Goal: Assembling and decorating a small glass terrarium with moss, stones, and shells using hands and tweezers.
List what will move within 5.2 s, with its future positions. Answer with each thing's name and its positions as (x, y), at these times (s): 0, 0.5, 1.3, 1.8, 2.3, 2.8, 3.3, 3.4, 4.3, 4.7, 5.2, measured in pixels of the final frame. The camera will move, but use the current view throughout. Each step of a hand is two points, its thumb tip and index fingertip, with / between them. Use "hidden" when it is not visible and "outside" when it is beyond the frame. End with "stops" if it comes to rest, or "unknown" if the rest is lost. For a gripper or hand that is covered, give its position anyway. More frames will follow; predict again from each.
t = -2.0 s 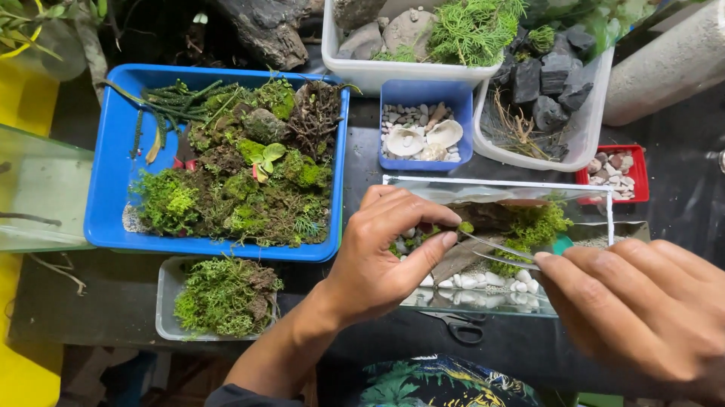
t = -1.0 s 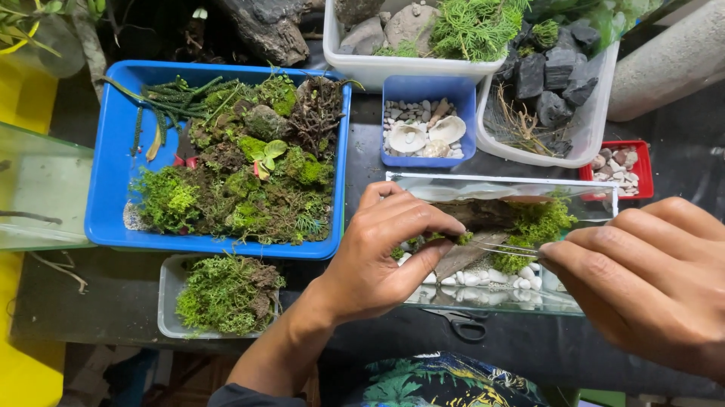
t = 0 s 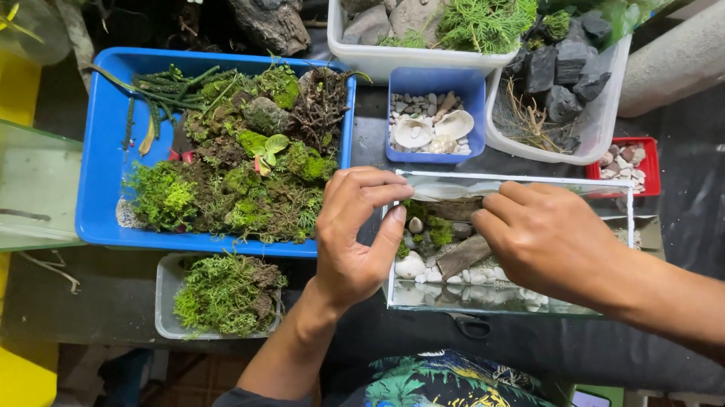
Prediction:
metal tweezers: (468, 223) (457, 221) (464, 221) (471, 219) (469, 223) (476, 223) (477, 219) (477, 220) (472, 224) (486, 223) (525, 249)
left hand: (400, 209)/(410, 196) (399, 206)/(409, 197) (402, 211)/(412, 198) (401, 212)/(410, 199) (399, 210)/(408, 200) (400, 211)/(409, 199) (400, 210)/(408, 200) (400, 211)/(409, 199) (401, 213)/(409, 200) (398, 211)/(407, 199) (250, 202)/(260, 181)
right hand: (503, 217)/(503, 238) (475, 216)/(488, 233) (497, 217)/(495, 233) (501, 211)/(500, 226) (500, 220)/(499, 234) (513, 217)/(513, 234) (500, 218)/(513, 234) (502, 216)/(514, 234) (499, 219)/(511, 238) (496, 225)/(510, 227) (537, 262)/(543, 254)

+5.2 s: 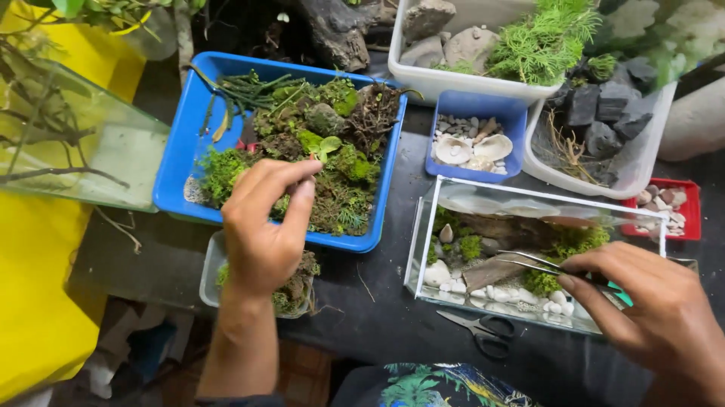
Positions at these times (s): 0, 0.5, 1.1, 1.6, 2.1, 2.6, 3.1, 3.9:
left hand: (309, 184)/(320, 168) (314, 185)/(319, 183) (327, 184)/(328, 182) (362, 209)/(364, 191) (345, 202)/(350, 198) (342, 191)/(330, 181) (349, 162)/(338, 154) (351, 191)/(345, 176)

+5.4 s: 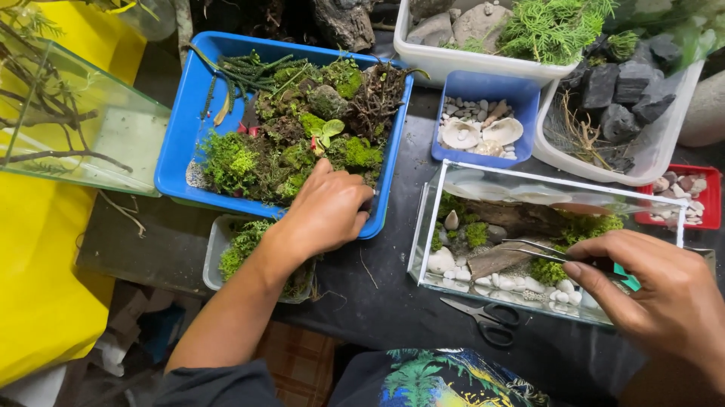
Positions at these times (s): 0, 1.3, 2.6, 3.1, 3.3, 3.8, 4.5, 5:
metal tweezers: (557, 256) (487, 220) (520, 240) (482, 234) (480, 235) (477, 237) (469, 232) (473, 234)
small brownish-green moss tuft: hidden (398, 191) (468, 225) hidden hidden hidden hidden hidden
left hand: (362, 215)/(350, 220) (391, 197)/(391, 187) (397, 206)/(403, 199) (399, 215)/(406, 209) (400, 216)/(407, 209) (405, 219)/(413, 215) stops
right hand: (567, 268)/(571, 259) (492, 228)/(504, 221) (530, 247)/(537, 241) (503, 234)/(518, 252) (502, 237)/(513, 252) (490, 244)/(505, 248) (502, 239)/(505, 254) (508, 240)/(507, 253)

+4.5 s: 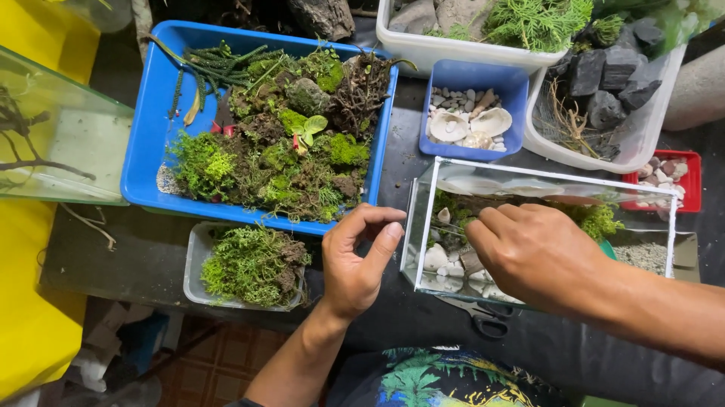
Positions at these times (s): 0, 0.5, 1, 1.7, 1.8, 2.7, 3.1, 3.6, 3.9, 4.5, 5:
metal tweezers: (460, 231) (463, 231) (470, 235) (464, 243) (465, 244) (641, 235) (636, 242) (659, 245) (652, 244) (656, 238) (654, 237)
left hand: (397, 227)/(403, 221) (398, 229)/(403, 223) (396, 230)/(403, 221) (398, 233)/(404, 225) (399, 233)/(405, 225) (406, 232)/(408, 217) (391, 226)/(399, 210) (444, 148)/(446, 144) (484, 112)/(493, 108) (459, 113)/(470, 113) (449, 95)/(453, 108)
right hand: (493, 237)/(497, 252) (499, 236)/(498, 250) (491, 234)/(509, 253) (483, 238)/(504, 255) (486, 238)/(507, 256) (658, 245)/(665, 233) (651, 254)/(653, 240) (675, 251)/(677, 245) (671, 255)/(669, 247) (673, 248)/(673, 240) (669, 242)/(671, 235)

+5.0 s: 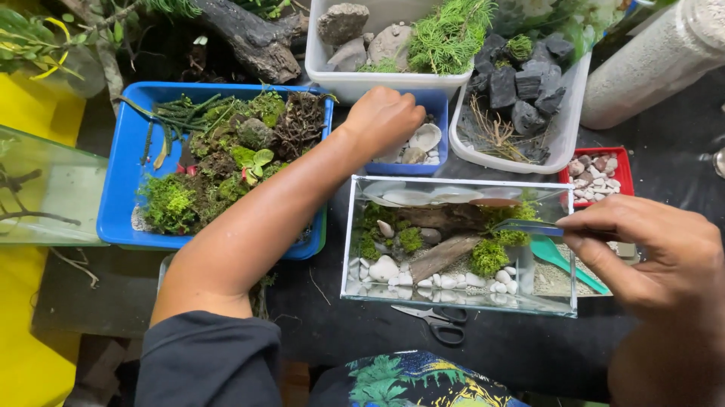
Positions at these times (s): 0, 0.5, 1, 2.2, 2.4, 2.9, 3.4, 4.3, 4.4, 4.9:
metal tweezers: (552, 228) (545, 225) (546, 216) (551, 214) (550, 215) (544, 213) (545, 213) (537, 216) stops
left hand: (392, 119)/(397, 129) (421, 116)/(403, 114) (419, 130)/(443, 106) (410, 244)/(428, 249) (410, 254)/(429, 249) (409, 250)/(423, 252) (402, 262)/(409, 264) (398, 250)/(403, 257) (403, 251)/(403, 261) (399, 255)/(393, 266)
right hand: (564, 232)/(565, 225) (555, 232)/(551, 222) (559, 222)/(568, 216) (563, 219)/(577, 215) (561, 219)/(575, 215) (553, 222)/(568, 216) (555, 220)/(566, 213) (543, 225)/(559, 222) stops

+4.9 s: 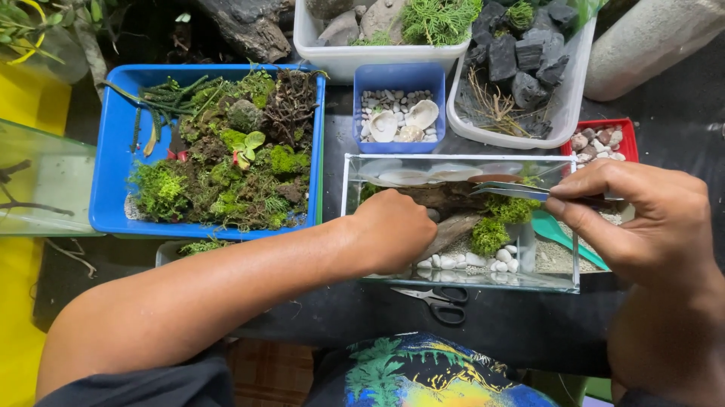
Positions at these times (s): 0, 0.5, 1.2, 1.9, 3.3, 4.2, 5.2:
metal tweezers: (539, 193) (539, 193) (540, 193) (539, 193) (541, 195) (539, 195) (477, 282)
left hand: (399, 239)/(393, 250) (400, 232)/(395, 245) (406, 237)/(397, 248) (408, 235)/(400, 246) (389, 201)/(408, 198) (316, 230)/(312, 234) (463, 292)/(467, 269)
right hand: (546, 202)/(560, 197) (544, 202)/(559, 197) (546, 201)/(560, 196) (545, 202)/(559, 197) (547, 202)/(563, 197) (549, 202)/(552, 193) (688, 294)/(650, 275)

